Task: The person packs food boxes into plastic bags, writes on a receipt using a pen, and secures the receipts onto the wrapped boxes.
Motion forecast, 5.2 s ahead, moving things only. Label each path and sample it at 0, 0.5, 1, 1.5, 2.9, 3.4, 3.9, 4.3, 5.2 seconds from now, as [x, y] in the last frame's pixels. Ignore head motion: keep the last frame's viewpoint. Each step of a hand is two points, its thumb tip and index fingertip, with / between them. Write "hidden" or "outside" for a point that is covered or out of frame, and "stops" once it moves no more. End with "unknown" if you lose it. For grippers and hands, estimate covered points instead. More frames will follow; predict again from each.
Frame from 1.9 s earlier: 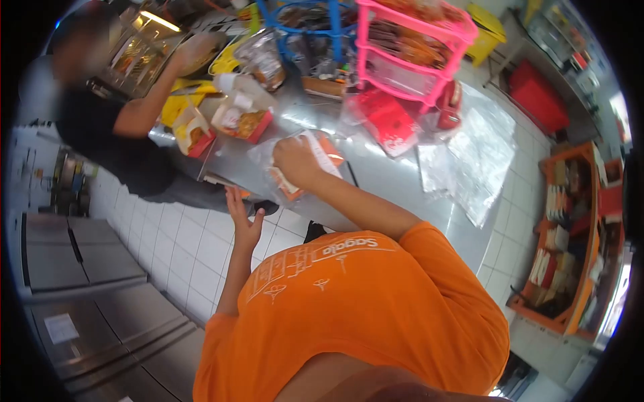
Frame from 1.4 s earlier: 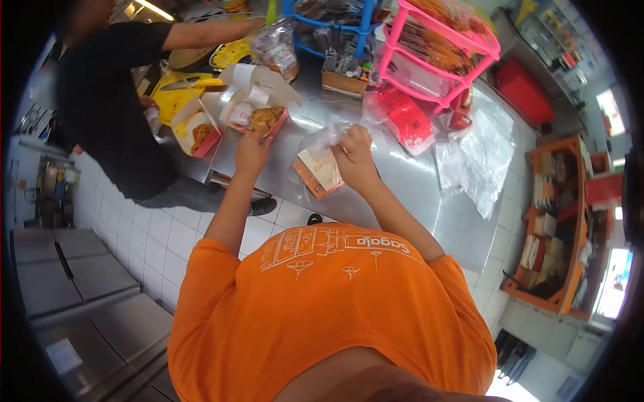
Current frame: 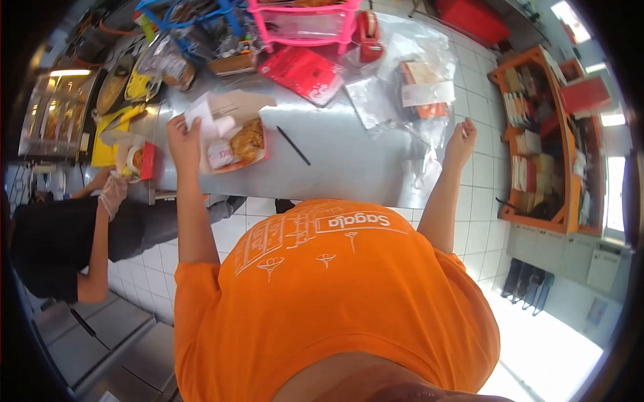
red food box with round white logo: [235, 144] [235, 144] [235, 144] [235, 144] [235, 144] [235, 144] [235, 144] [235, 144] [160, 149]
long white paper receipt: [207, 118] [281, 127] [321, 138] [310, 137] [336, 157] stops
black pen: [294, 146] [294, 146] hidden hidden [341, 143] [354, 149] [352, 135] [331, 139] [331, 143]
small crumpled clear plastic scrap: [425, 171] [425, 176] [324, 57] stops
left hand: [197, 118]/[188, 117] [271, 133]/[262, 105] [324, 150]/[310, 109] [320, 157]/[295, 109] [336, 167]/[317, 127] unknown
right hand: [460, 122]/[465, 118] [428, 161]/[436, 155] [367, 78]/[381, 62] [303, 157]/[295, 147] [341, 140]/[336, 140] [351, 142]/[349, 146] [352, 143]/[346, 133] [354, 161]/[336, 148] [226, 108]/[230, 68]

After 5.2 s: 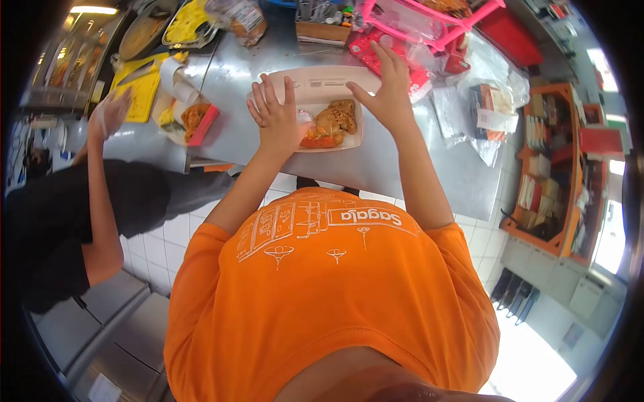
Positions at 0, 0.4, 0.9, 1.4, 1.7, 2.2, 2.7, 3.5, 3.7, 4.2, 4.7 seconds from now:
left hand: [313, 124]/[286, 77] [295, 110]/[265, 66] [293, 130]/[297, 109] [286, 138]/[294, 114] [275, 115]/[291, 102] [283, 131]/[282, 105] [284, 139]/[283, 108] [304, 163]/[301, 114] [303, 161]/[314, 120] [306, 162]/[313, 131] [321, 153]/[310, 123]
right hand: [351, 86]/[374, 45] [351, 106]/[355, 75] [346, 136]/[346, 108] [353, 134]/[350, 112] [363, 125]/[356, 105] [360, 129]/[356, 107] [366, 125]/[359, 107] [340, 161]/[357, 123] [340, 160]/[343, 126] [344, 166]/[345, 139] [506, 107]/[515, 106]

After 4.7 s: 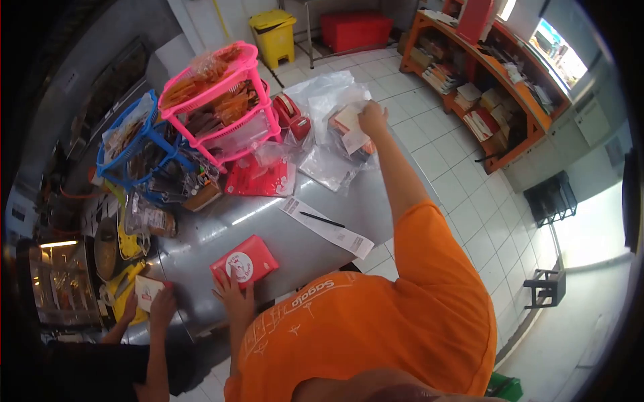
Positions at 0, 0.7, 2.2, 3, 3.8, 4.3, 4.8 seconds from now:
orange food box wrapped in a clear bag with receipt: [354, 129] [391, 195] [397, 195] stops
clear plastic bag: [325, 167] [325, 167] [337, 161] [337, 178] [196, 268] stops
clear plastic bag: hidden hidden hidden hidden [337, 160] [345, 160] [349, 154]
left hand: [251, 283]/[231, 269] [346, 185]/[342, 168] [336, 130]/[333, 132] [318, 154]/[341, 158] [327, 177]/[312, 159] [344, 145]/[338, 150] [339, 133]/[336, 137]
right hand: [356, 115]/[364, 103] [412, 198]/[397, 176] [355, 155]/[359, 151] [367, 209]/[357, 209] [363, 164]/[362, 162] [366, 161]/[361, 165] [355, 165]/[354, 160]

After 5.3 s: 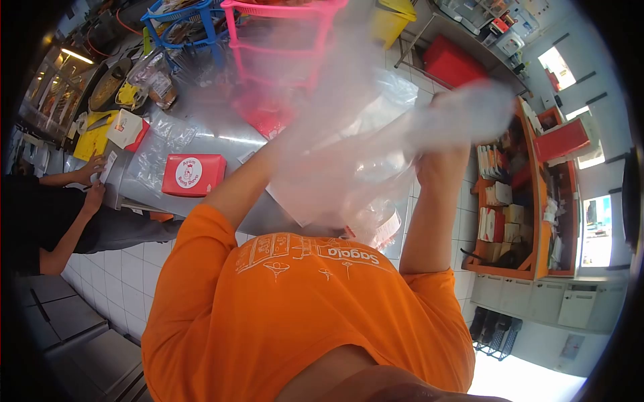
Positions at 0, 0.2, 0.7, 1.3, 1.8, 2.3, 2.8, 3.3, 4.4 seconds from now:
clear plastic bag: [357, 141] [392, 131] [312, 219] [208, 311] [160, 343] [169, 341] [197, 326] [184, 325] [206, 325]
left hand: [363, 126]/[370, 114] [299, 110]/[353, 116] [264, 194]/[307, 202] [165, 312]/[173, 311] [160, 328]/[171, 326] [163, 326]/[176, 324] [182, 317]/[182, 320] [165, 312]/[161, 310] [161, 319]/[167, 323]
right hand: [434, 115]/[431, 112] [389, 133]/[386, 128] [303, 181]/[299, 171] [230, 264]/[231, 244] [164, 347]/[167, 337] [181, 345]/[187, 340] [219, 309]/[218, 311] [202, 331]/[207, 314] [256, 296]/[262, 292]

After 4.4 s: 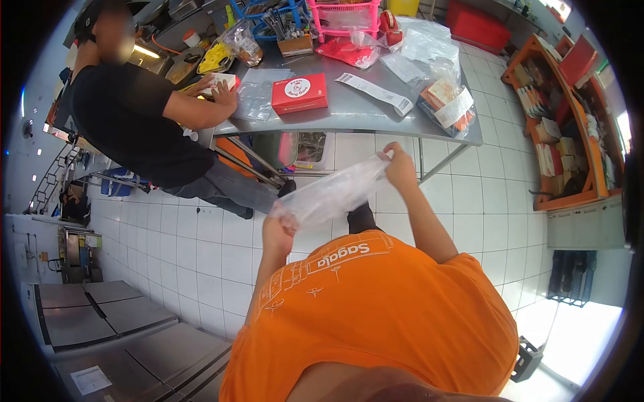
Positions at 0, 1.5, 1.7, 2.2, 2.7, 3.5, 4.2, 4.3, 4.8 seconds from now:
red food box with round white logo: [299, 92] [299, 92] [299, 92] [299, 92] [299, 92] [295, 91] [338, 101] [337, 102] [333, 93]
clear plastic bag: [332, 192] [353, 114] [363, 117] [359, 105] [346, 107] [348, 119] [328, 92] [324, 92] [316, 101]
left hand: [275, 204]/[280, 208] [305, 130]/[308, 133] [319, 116]/[322, 122] [326, 109]/[334, 115] [317, 103]/[324, 112] [312, 119]/[319, 130] [289, 74]/[288, 70] [282, 73]/[278, 71] [275, 116]/[267, 127]
right hand: [380, 156]/[385, 154] [382, 81]/[390, 84] [356, 38]/[369, 32] [357, 87]/[353, 91] [365, 90]/[360, 92] [304, 97]/[275, 77] [344, 115]/[317, 94] [343, 114]/[318, 94] [348, 72]/[347, 56]

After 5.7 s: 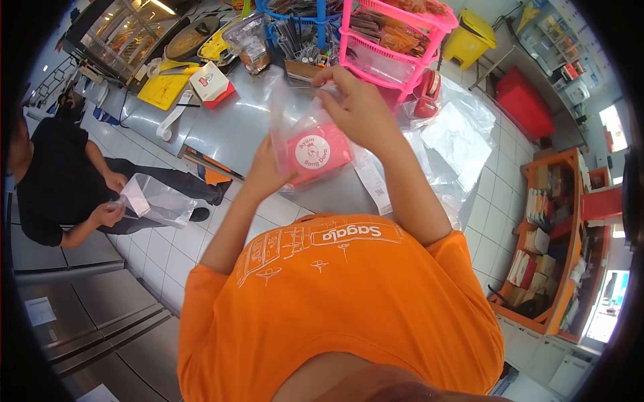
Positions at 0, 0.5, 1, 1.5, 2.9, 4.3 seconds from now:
red food box with round white logo: [318, 153] [310, 151] [302, 151] [300, 167] [309, 154] [304, 152]
clear plastic bag: [307, 131] [305, 133] [303, 136] [310, 157] [323, 147] [320, 151]
left hand: [294, 159]/[284, 131] [281, 136]/[281, 134] [252, 128]/[259, 129] [269, 130]/[282, 135] [289, 173]/[287, 172] [289, 175]/[282, 173]
right hand: [323, 98]/[320, 85] [301, 120]/[306, 117] [338, 74]/[344, 69] [297, 160]/[288, 141] [339, 161]/[323, 140] [326, 166]/[314, 141]

